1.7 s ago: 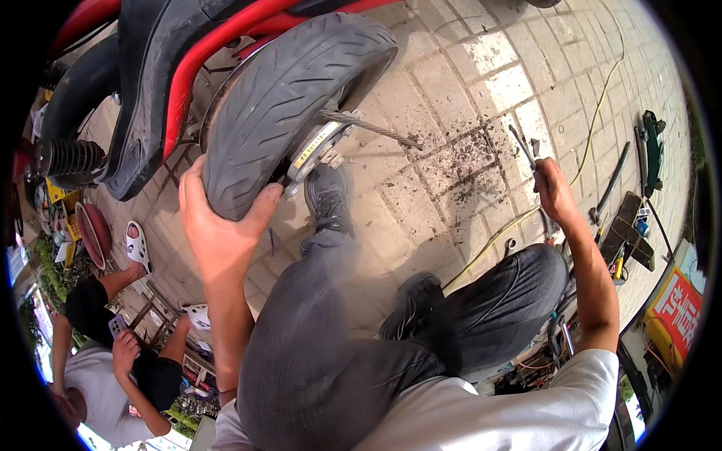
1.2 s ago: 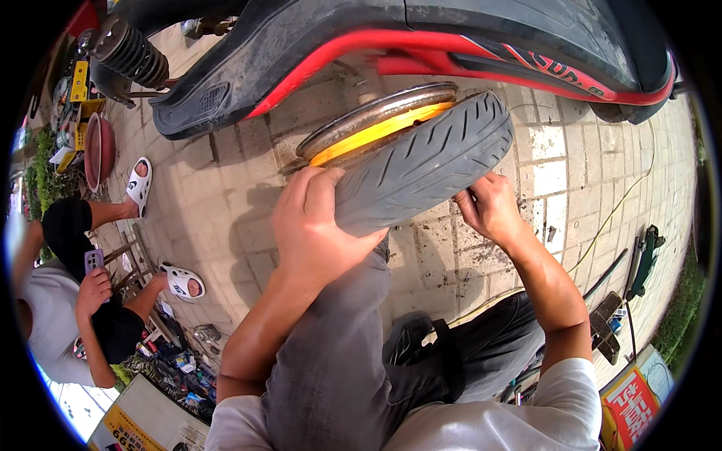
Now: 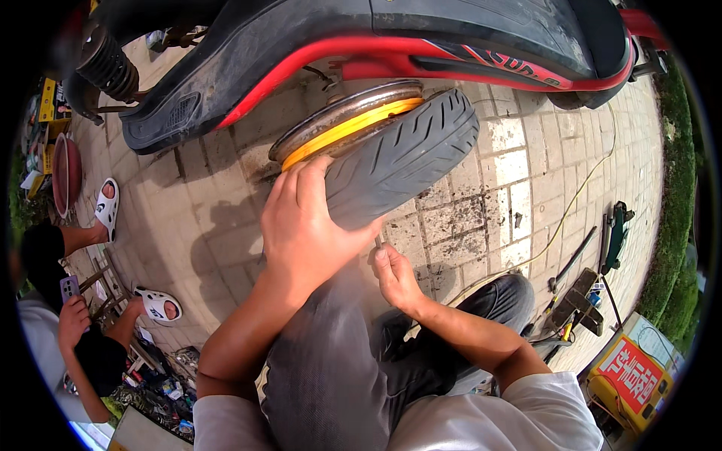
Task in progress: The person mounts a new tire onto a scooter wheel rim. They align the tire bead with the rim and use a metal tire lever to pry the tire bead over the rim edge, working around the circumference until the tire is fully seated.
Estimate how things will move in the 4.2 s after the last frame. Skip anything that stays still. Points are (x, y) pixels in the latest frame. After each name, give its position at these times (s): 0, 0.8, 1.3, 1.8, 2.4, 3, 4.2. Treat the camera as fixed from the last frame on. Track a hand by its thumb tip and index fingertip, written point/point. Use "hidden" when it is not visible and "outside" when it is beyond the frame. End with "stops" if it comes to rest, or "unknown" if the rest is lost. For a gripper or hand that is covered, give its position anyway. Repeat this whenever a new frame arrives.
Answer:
black rubber scooter tire: (395, 158) (363, 148) (385, 153) (392, 161) (443, 187) (452, 197) (452, 202)
hub wheel rim with yellow edge: (347, 122) (318, 128) (345, 124) (347, 130) (391, 151) stops
long twisted metal tire lever: (414, 170) (414, 170) (414, 170) (463, 182) (427, 229) hidden (442, 286)
thin metal tire lever: (378, 241) (349, 224) hidden hidden hidden hidden hidden
left hand: (370, 211)/(332, 157) (339, 211)/(290, 168) (352, 213)/(308, 169) (355, 220)/(317, 170) (402, 232)/(388, 183) (411, 250)/(399, 196) (416, 259)/(405, 197)
right hand: (376, 250)/(377, 263) (362, 245)/(360, 257) (395, 192)/(399, 183) (471, 195)/(478, 193) (411, 226)/(418, 217) (391, 250)/(380, 258) (436, 307)/(431, 325)

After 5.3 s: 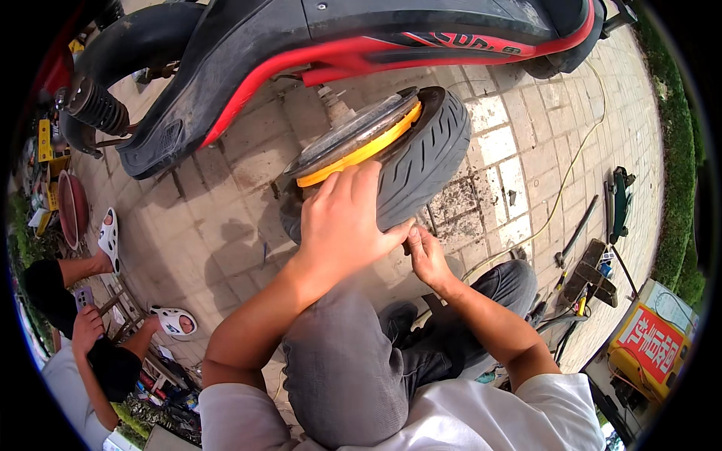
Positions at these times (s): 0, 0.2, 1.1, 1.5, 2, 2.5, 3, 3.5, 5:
black rubber scooter tire: (417, 163) (431, 151) (449, 148) (436, 153) (387, 153) (384, 144) (368, 109) (311, 109) (296, 99)
hub wheel rim with yellow edge: (355, 138) (368, 125) (379, 128) (370, 127) (344, 123) (345, 121) (363, 153) (347, 141) (334, 144)
long twisted metal tire lever: (408, 242) hidden hidden hidden (411, 197) (420, 191) (396, 215) (406, 194) (365, 133)
left hand: (398, 220)/(374, 164) (418, 202)/(394, 142) (433, 198)/(427, 128) (420, 200)/(413, 131) (358, 215)/(315, 165) (342, 207)/(314, 166) (338, 163)/(286, 117) (290, 137)/(254, 98) (279, 151)/(243, 102)
right hand: (410, 229)/(403, 243) (364, 219)/(352, 217) (392, 209)/(369, 197) (395, 209)/(394, 199) (394, 166)/(395, 160) (424, 200)/(427, 206) (405, 232)/(415, 239) (390, 183)/(393, 182) (381, 141)/(394, 136)

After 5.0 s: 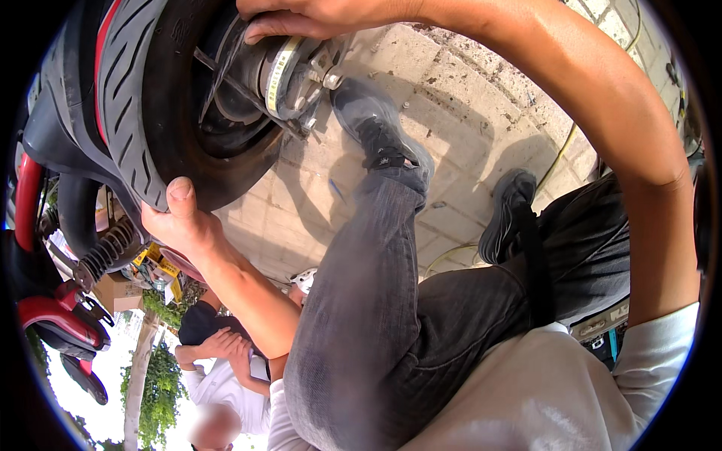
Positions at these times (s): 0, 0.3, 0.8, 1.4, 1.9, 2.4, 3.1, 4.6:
black rubber scooter tire: (164, 107) (161, 109) (189, 92) (276, 11) outside outside (369, 22) (370, 24)
hub wheel rim with yellow edge: (254, 79) (253, 79) (268, 63) (201, 18) (206, 10) (181, 17) (265, 21) (260, 28)
long twisted metal tire lever: (226, 62) (221, 65) (334, 31) (417, 75) (451, 70) (388, 62) (455, 114) (558, 167)
left hand: (174, 184)/(148, 154) (175, 186)/(149, 154) (213, 144)/(172, 135) (313, 161)/(160, 78) (353, 105)/(181, 58) (297, 63)/(164, 19) (403, 158)/(213, 77) (425, 160)/(237, 72)
right hand: (267, 37)/(280, 12) (257, 40)/(270, 16) (328, 48)/(362, 26) (424, 88)/(442, 93) (454, 89)/(469, 107) (401, 87)/(419, 102) (454, 123)/(464, 138) (605, 249)/(618, 263)

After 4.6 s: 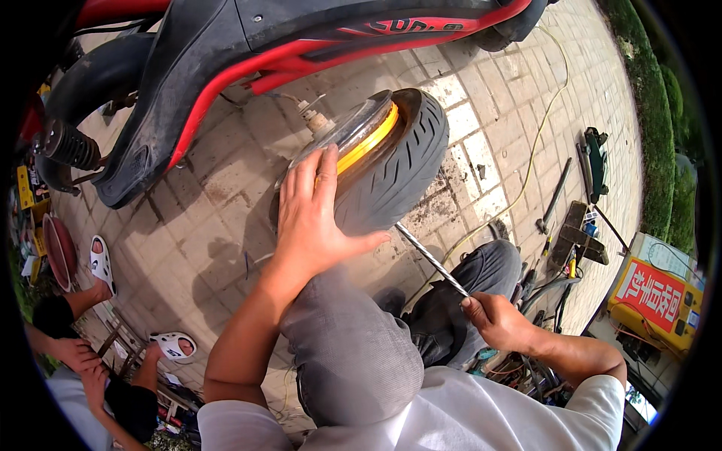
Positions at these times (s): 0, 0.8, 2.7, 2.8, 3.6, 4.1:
black rubber scooter tire: (395, 169) (390, 144) (315, 94) (319, 87) (346, 125) (302, 152)
hub wheel rim with yellow edge: (355, 138) (348, 121) (314, 145) (316, 142) (327, 180) (319, 187)
long twisted metal tire lever: (434, 263) (481, 217) (348, 238) stops
left hand: (378, 234)/(332, 145) (376, 200)/(345, 125) (274, 114)/(223, 79) (277, 120)/(224, 77) (303, 164)/(247, 120) (283, 113)/(275, 118)
right hand: (463, 301)/(473, 317) (544, 257)/(551, 258) (372, 207)/(369, 202) (341, 241)/(342, 224) (274, 80)/(288, 71) (292, 91)/(299, 81)

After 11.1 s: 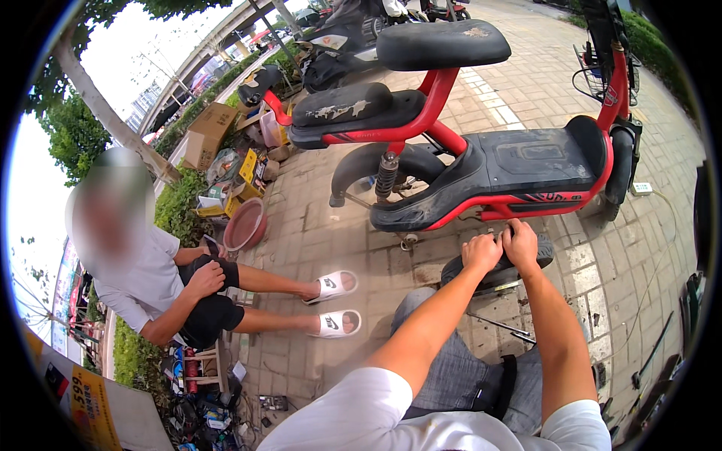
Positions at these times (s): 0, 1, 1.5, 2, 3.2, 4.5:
black rubber scooter tire: (499, 259) (506, 259) (525, 256) hidden (517, 256) (484, 266)
hub wheel rim with yellow edge: (499, 282) (501, 283) (514, 279) hidden (506, 280) (499, 282)

